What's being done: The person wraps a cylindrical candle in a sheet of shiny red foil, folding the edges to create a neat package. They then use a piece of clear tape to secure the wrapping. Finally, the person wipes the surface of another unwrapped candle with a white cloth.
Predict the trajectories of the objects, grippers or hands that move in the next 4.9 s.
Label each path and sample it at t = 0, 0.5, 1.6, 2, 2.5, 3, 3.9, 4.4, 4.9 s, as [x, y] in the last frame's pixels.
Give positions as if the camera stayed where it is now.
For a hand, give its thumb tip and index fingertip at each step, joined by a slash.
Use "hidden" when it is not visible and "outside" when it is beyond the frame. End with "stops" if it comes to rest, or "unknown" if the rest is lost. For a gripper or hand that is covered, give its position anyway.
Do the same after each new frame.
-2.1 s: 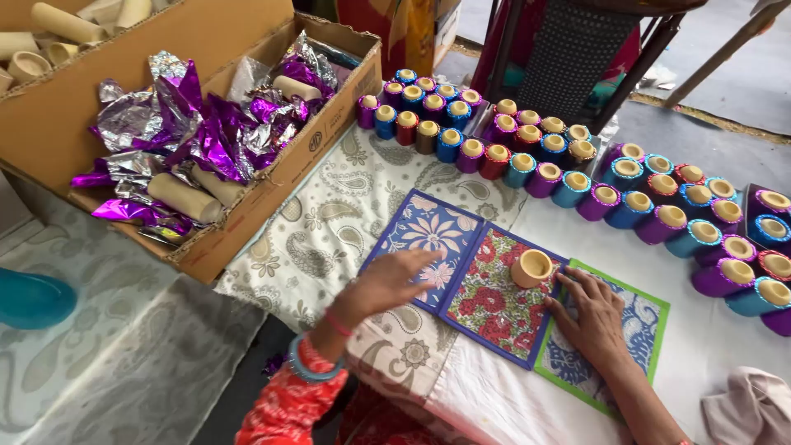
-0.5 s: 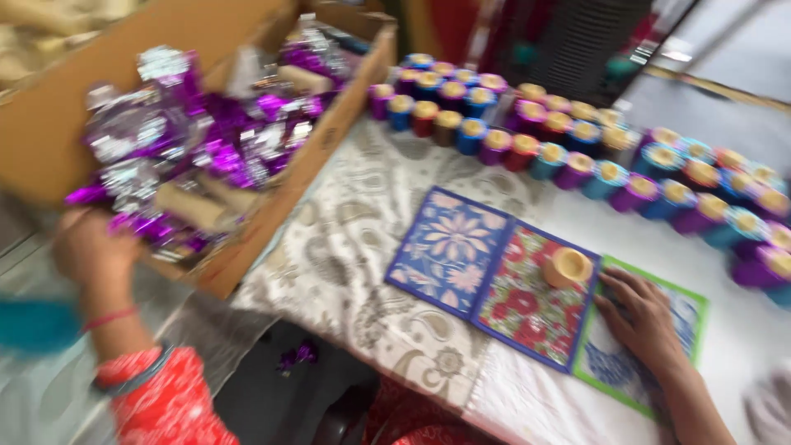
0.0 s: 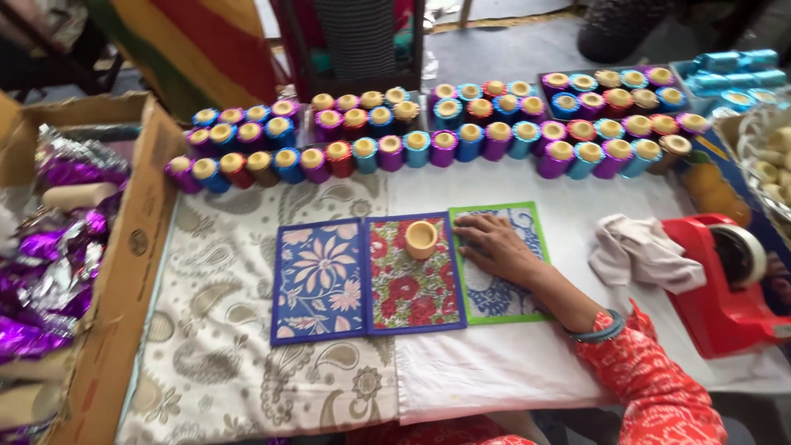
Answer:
shiny red foil sheet with silver back: hidden hidden hidden hidden hidden [36, 277] [24, 267] [94, 227] [226, 246]
small purple and silver foil scrap: hidden hidden hidden hidden hidden hidden hidden outside [36, 262]
right hand: [459, 252]/[452, 231] [447, 252]/[438, 231] [456, 249]/[448, 231] [456, 249]/[447, 230] [456, 251]/[447, 232] [456, 250]/[447, 231] [119, 300]/[62, 261] [114, 220]/[118, 213] [256, 215]/[261, 213]

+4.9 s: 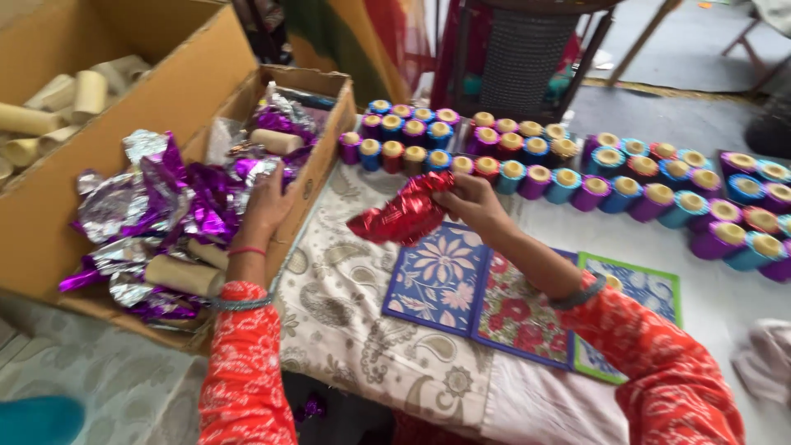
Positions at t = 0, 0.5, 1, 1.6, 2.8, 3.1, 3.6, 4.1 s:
shiny red foil sheet with silver back: [402, 211] [561, 271] [623, 273] [595, 290] [568, 288] [577, 306] [599, 278] [587, 289]
small purple and silver foil scrap: [256, 172] [519, 287] [506, 275] [242, 164] [281, 159] hidden hidden hidden
left hand: [293, 185]/[279, 160] [490, 280]/[481, 244] [478, 282]/[475, 270] [282, 177]/[277, 173] [528, 270]/[526, 252] [577, 287]/[578, 261] [553, 266]/[555, 233] [537, 256]/[564, 274]
right hand: [437, 194]/[439, 195] [604, 270]/[597, 264] [656, 280]/[646, 268] [634, 290]/[627, 281] [602, 301]/[602, 287] [609, 301]/[608, 285] [628, 299]/[632, 281] [628, 337]/[616, 329]

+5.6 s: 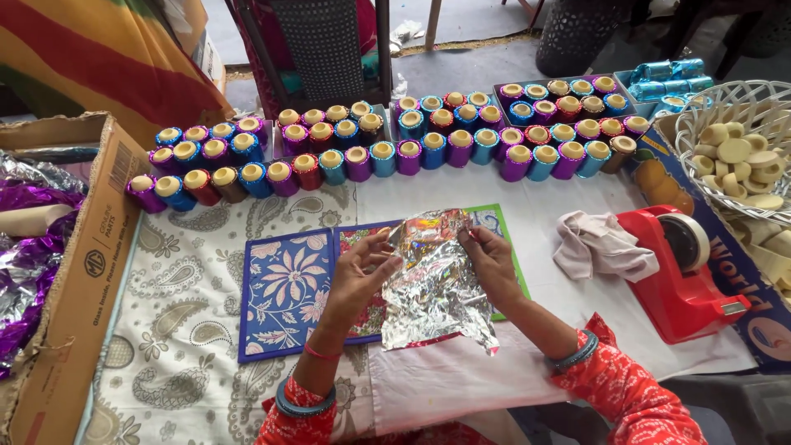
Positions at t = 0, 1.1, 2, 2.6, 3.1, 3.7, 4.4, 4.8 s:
shiny red foil sheet with silver back: [434, 279] [396, 266] [393, 260] [398, 276] [389, 281] stops
beige cylindrical candle: hidden [457, 210] [419, 238] [398, 255] [402, 259] [386, 208] [361, 224] [388, 233]
left hand: [399, 257]/[394, 239] [364, 230]/[364, 237] [391, 248]/[389, 235] [391, 275]/[384, 262] [377, 338]/[365, 285] [384, 337]/[372, 283] stops
right hand: [463, 235]/[457, 243] [450, 213]/[471, 170] [410, 274]/[397, 244] [399, 275]/[400, 232] [395, 280]/[391, 238] [380, 227]/[383, 190] [364, 242]/[349, 205] [386, 254]/[375, 216]

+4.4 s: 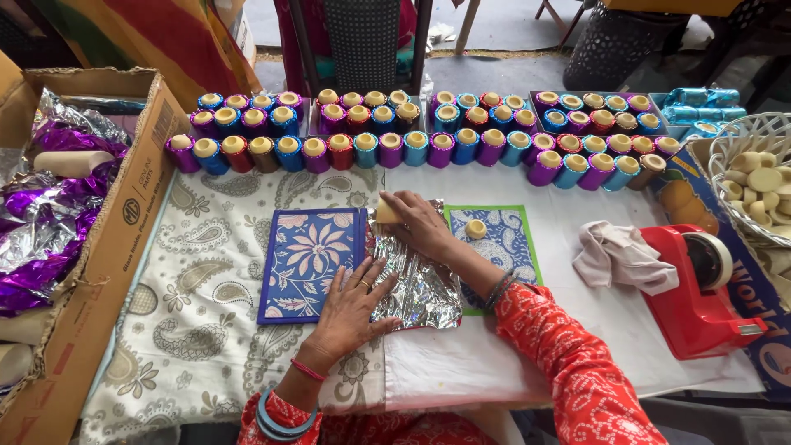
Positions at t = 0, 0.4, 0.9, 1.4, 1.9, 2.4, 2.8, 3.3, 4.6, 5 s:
beige cylindrical candle: [391, 211] [415, 224] [423, 238] [423, 238] [420, 232] [416, 225] [416, 223] [421, 226] [418, 235] [418, 236]
left hand: [402, 324]/[394, 273] [402, 325]/[394, 274] [400, 323]/[394, 273] [401, 323]/[393, 273] [402, 324]/[394, 273] [400, 292]/[390, 256] [413, 229]/[402, 224] [416, 239]/[406, 237] [421, 252]/[418, 209] [417, 252]/[411, 225]
right hand: [390, 230]/[382, 192] [411, 243]/[404, 206] [389, 218]/[386, 195] [386, 212]/[387, 208] [416, 239]/[403, 206] [414, 238]/[419, 209] [426, 240]/[424, 204] [434, 208]/[432, 192] [440, 231]/[432, 224] [439, 229]/[436, 215]

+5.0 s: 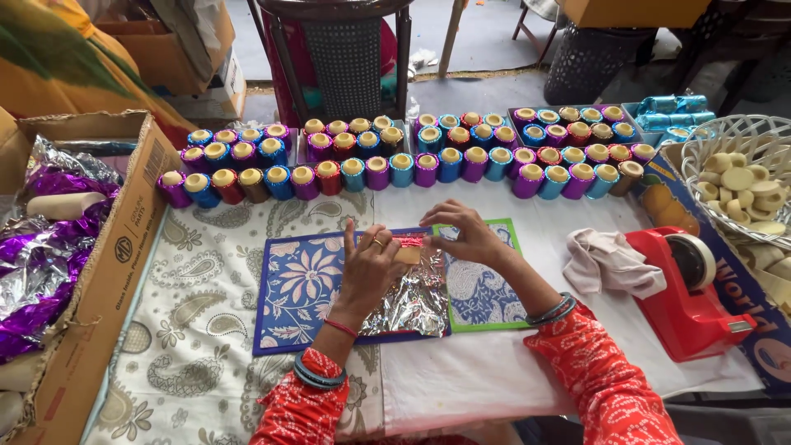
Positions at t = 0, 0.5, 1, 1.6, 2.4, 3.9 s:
beige cylindrical candle: [407, 252] [406, 246] [406, 239] [410, 247] [401, 237] [407, 240]
left hand: [407, 268]/[399, 242] [395, 256]/[393, 243] [402, 249]/[400, 224] [398, 255]/[403, 232] [404, 249]/[398, 233] [401, 257]/[395, 231]
right hand: [427, 243]/[422, 230] [417, 258]/[408, 233] [420, 253]/[419, 239] [418, 256]/[414, 235] [416, 241]/[412, 223] [417, 246]/[413, 221]

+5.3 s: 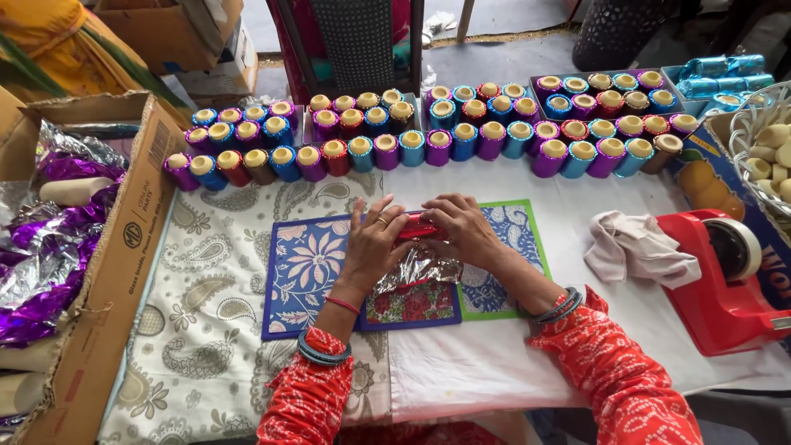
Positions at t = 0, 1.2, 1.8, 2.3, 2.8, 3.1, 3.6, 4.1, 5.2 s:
beige cylindrical candle: [415, 226] [412, 225] [411, 226] [412, 226] [412, 228] [414, 230] [419, 235] [413, 234] [406, 241]
left hand: [413, 246]/[407, 216] [407, 247]/[407, 218] [402, 234]/[407, 216] [395, 240]/[406, 214] [408, 245]/[408, 217] [407, 246]/[409, 224] [407, 249]/[408, 232] [405, 251]/[408, 225] [402, 258]/[402, 233]
right hand: [426, 246]/[423, 215] [421, 245]/[420, 217] [420, 246]/[420, 219] [420, 247]/[423, 221] [422, 250]/[422, 226] [422, 244]/[420, 226] [424, 251]/[418, 225] [423, 253]/[417, 232] [419, 263]/[408, 234]

